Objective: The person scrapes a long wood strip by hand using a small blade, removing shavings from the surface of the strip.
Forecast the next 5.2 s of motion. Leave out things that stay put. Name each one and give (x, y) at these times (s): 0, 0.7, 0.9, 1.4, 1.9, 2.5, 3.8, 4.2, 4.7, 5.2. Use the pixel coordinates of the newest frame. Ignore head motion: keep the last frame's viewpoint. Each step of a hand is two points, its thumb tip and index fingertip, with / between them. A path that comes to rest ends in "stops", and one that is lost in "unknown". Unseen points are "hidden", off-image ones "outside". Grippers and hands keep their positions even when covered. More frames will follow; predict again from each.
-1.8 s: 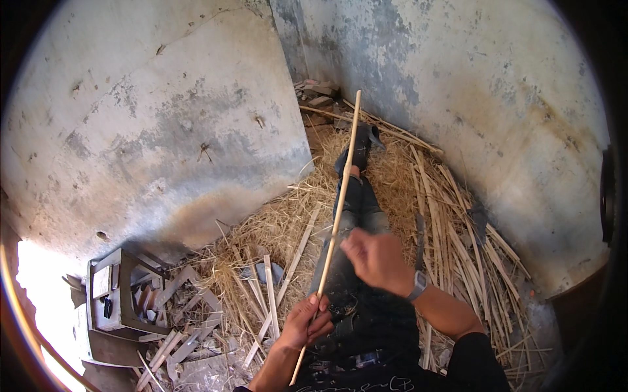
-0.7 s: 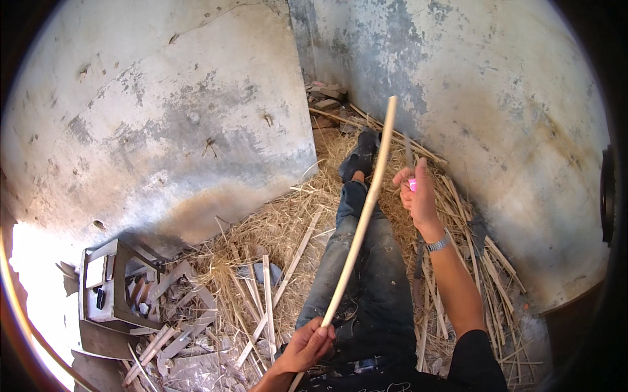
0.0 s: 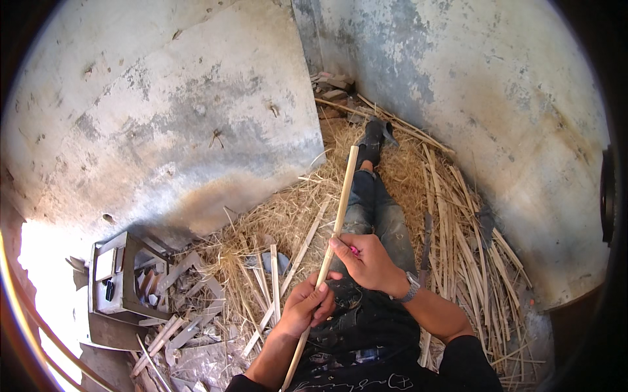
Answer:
long thin wood strip: (326, 265) (351, 270) (329, 258) (332, 256) (334, 266) (331, 265) (333, 265) (339, 270) (334, 264) (339, 264)
small knife with pink handle: (353, 249) (381, 123) (370, 153) (329, 248) (362, 188) (378, 162) (343, 240) (357, 193) (333, 244) (373, 204)
left hand: (324, 282)/(338, 278) (332, 307)/(341, 319) (318, 289)/(329, 302) (328, 273)/(331, 246) (329, 283)/(332, 256) (333, 293)/(327, 261) (337, 293)/(328, 259) (341, 299)/(332, 266) (337, 289)/(330, 257) (341, 298)/(332, 265)
right hand: (332, 246)/(326, 245) (386, 126)/(393, 154) (412, 126)/(412, 154) (342, 240)/(358, 241) (357, 196)/(368, 200) (391, 169)/(395, 193) (345, 239)/(363, 248) (366, 197)/(379, 212) (341, 248)/(350, 257) (357, 216)/(365, 202)

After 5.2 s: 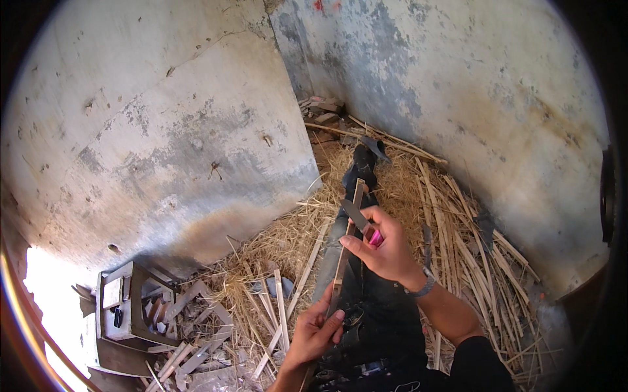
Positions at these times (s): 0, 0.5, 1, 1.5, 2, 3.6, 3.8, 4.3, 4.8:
small knife with pink handle: (363, 224) (369, 215) (359, 187) (328, 265) (332, 260) (337, 231) (326, 261) (344, 236) (349, 265)
left hand: (341, 314)/(332, 284) (326, 308)/(352, 302) (331, 315)/(348, 302) (325, 303)/(339, 292) (326, 296)/(339, 289) (329, 300)/(346, 293) (328, 299)/(341, 292) (327, 301)/(343, 294) (334, 304)/(336, 291)
right hand: (349, 237)/(356, 223) (358, 218)/(360, 195) (371, 199)/(365, 176) (358, 270)/(332, 257) (352, 268)/(331, 252) (360, 245)/(345, 223) (352, 260)/(336, 241) (353, 249)/(345, 230) (342, 284)/(341, 250)

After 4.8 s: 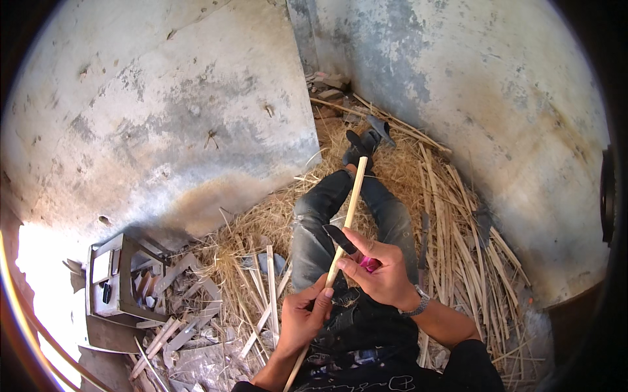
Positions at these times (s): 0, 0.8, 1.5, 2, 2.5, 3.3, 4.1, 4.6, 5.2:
long thin wood strip: (334, 271) (327, 274) (338, 278) (344, 281) (347, 286) (345, 290) (336, 287) stops
small knife with pink handle: (350, 247) (397, 216) (362, 251) (399, 213) (392, 227) (380, 192) (365, 191) (357, 205) (361, 208)
left hand: (330, 288)/(332, 273) (326, 288)/(320, 275) (340, 294)/(333, 279) (332, 301)/(343, 301) (345, 299)/(356, 283) (333, 301)/(354, 284) (323, 298)/(346, 283) (322, 293)/(344, 279) (325, 294)/(341, 277)
right hand: (342, 267)/(342, 230) (389, 222)/(398, 190) (351, 262)/(357, 226) (372, 226)/(379, 203) (371, 234)/(367, 222) (392, 196)/(392, 209) (378, 196)/(373, 207) (368, 215)/(372, 223) (373, 215)/(378, 226)

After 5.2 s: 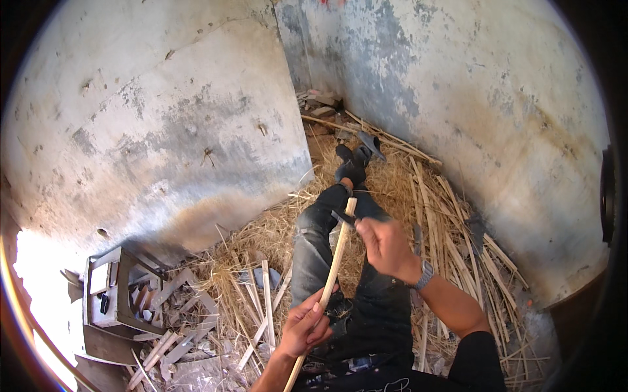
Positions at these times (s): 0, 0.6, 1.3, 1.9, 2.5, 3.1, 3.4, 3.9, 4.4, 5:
long thin wood strip: (327, 293) (283, 261) (113, 332) (217, 311) (247, 273) (255, 250) (242, 261) (266, 234) (225, 245) (290, 257)
small knife with pink handle: (347, 220) (361, 270) (357, 258) (372, 298) (349, 299) (363, 330) (370, 337) (373, 323) (352, 295) (362, 255)
left hand: (316, 301)/(331, 285) (283, 271)/(294, 255) (14, 225)/(13, 207) (119, 236)/(123, 222) (247, 278)/(262, 290) (287, 286)/(302, 274) (172, 184)/(190, 175) (298, 263)/(302, 255) (144, 194)/(152, 188) (214, 261)/(235, 257)
right hand: (359, 225)/(364, 236) (342, 272)/(344, 281) (369, 260)/(362, 269) (375, 297)/(386, 304) (340, 302)/(341, 299) (348, 336)/(342, 336) (356, 352)/(354, 350) (356, 330)/(354, 328) (346, 321)/(348, 297) (348, 266)/(360, 259)

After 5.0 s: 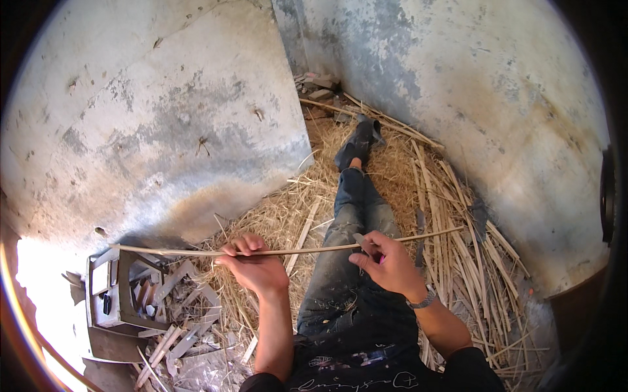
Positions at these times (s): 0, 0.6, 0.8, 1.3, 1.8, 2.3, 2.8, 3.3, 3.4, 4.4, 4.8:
long thin wood strip: (291, 252) (372, 241) (378, 222) (364, 205) (368, 200) (346, 185) (363, 187) (382, 189) (372, 180) (353, 178) (350, 181)
small knife with pink handle: (368, 247) (424, 205) (420, 179) (374, 197) (391, 178) (372, 195) (351, 212) (378, 182) (387, 171) hidden hidden
left hand: (212, 259)/(234, 255) (275, 296)/(273, 281) (297, 312)/(297, 298) (307, 302)/(303, 294) (320, 296)/(317, 289) (331, 286)/(318, 272) (339, 288)/(328, 270) (329, 302)/(337, 285) (328, 303)/(329, 283) (327, 289)/(329, 270) (325, 284)/(326, 265)
right hand: (353, 259)/(365, 251) (406, 216)/(420, 212) (406, 189)/(410, 164) (389, 210)/(376, 193) (385, 208)/(379, 183) (349, 266)/(332, 252) (356, 219)/(346, 206) (380, 184)/(377, 166) (390, 178)/(390, 161) (347, 268)/(330, 253) (342, 258)/(323, 250)

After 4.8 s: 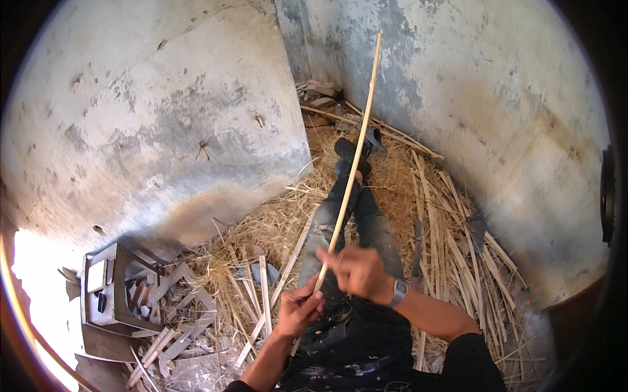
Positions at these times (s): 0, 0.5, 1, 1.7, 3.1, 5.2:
long thin wood strip: (348, 191) (354, 192) (352, 188) (360, 170) (366, 176) (350, 179)
small knife with pink handle: hidden (345, 200) (348, 221) (351, 254) hidden (389, 190)
left hand: (320, 293)/(321, 274) (323, 295)/(326, 275) (328, 292)/(327, 271) (338, 287)/(333, 264) (328, 298)/(329, 284) (312, 293)/(322, 282)
right hand: (337, 267)/(318, 259) (358, 217)/(350, 196) (338, 264)/(322, 256) (345, 265)/(346, 239) (353, 257)/(335, 244) (373, 196)/(382, 167)

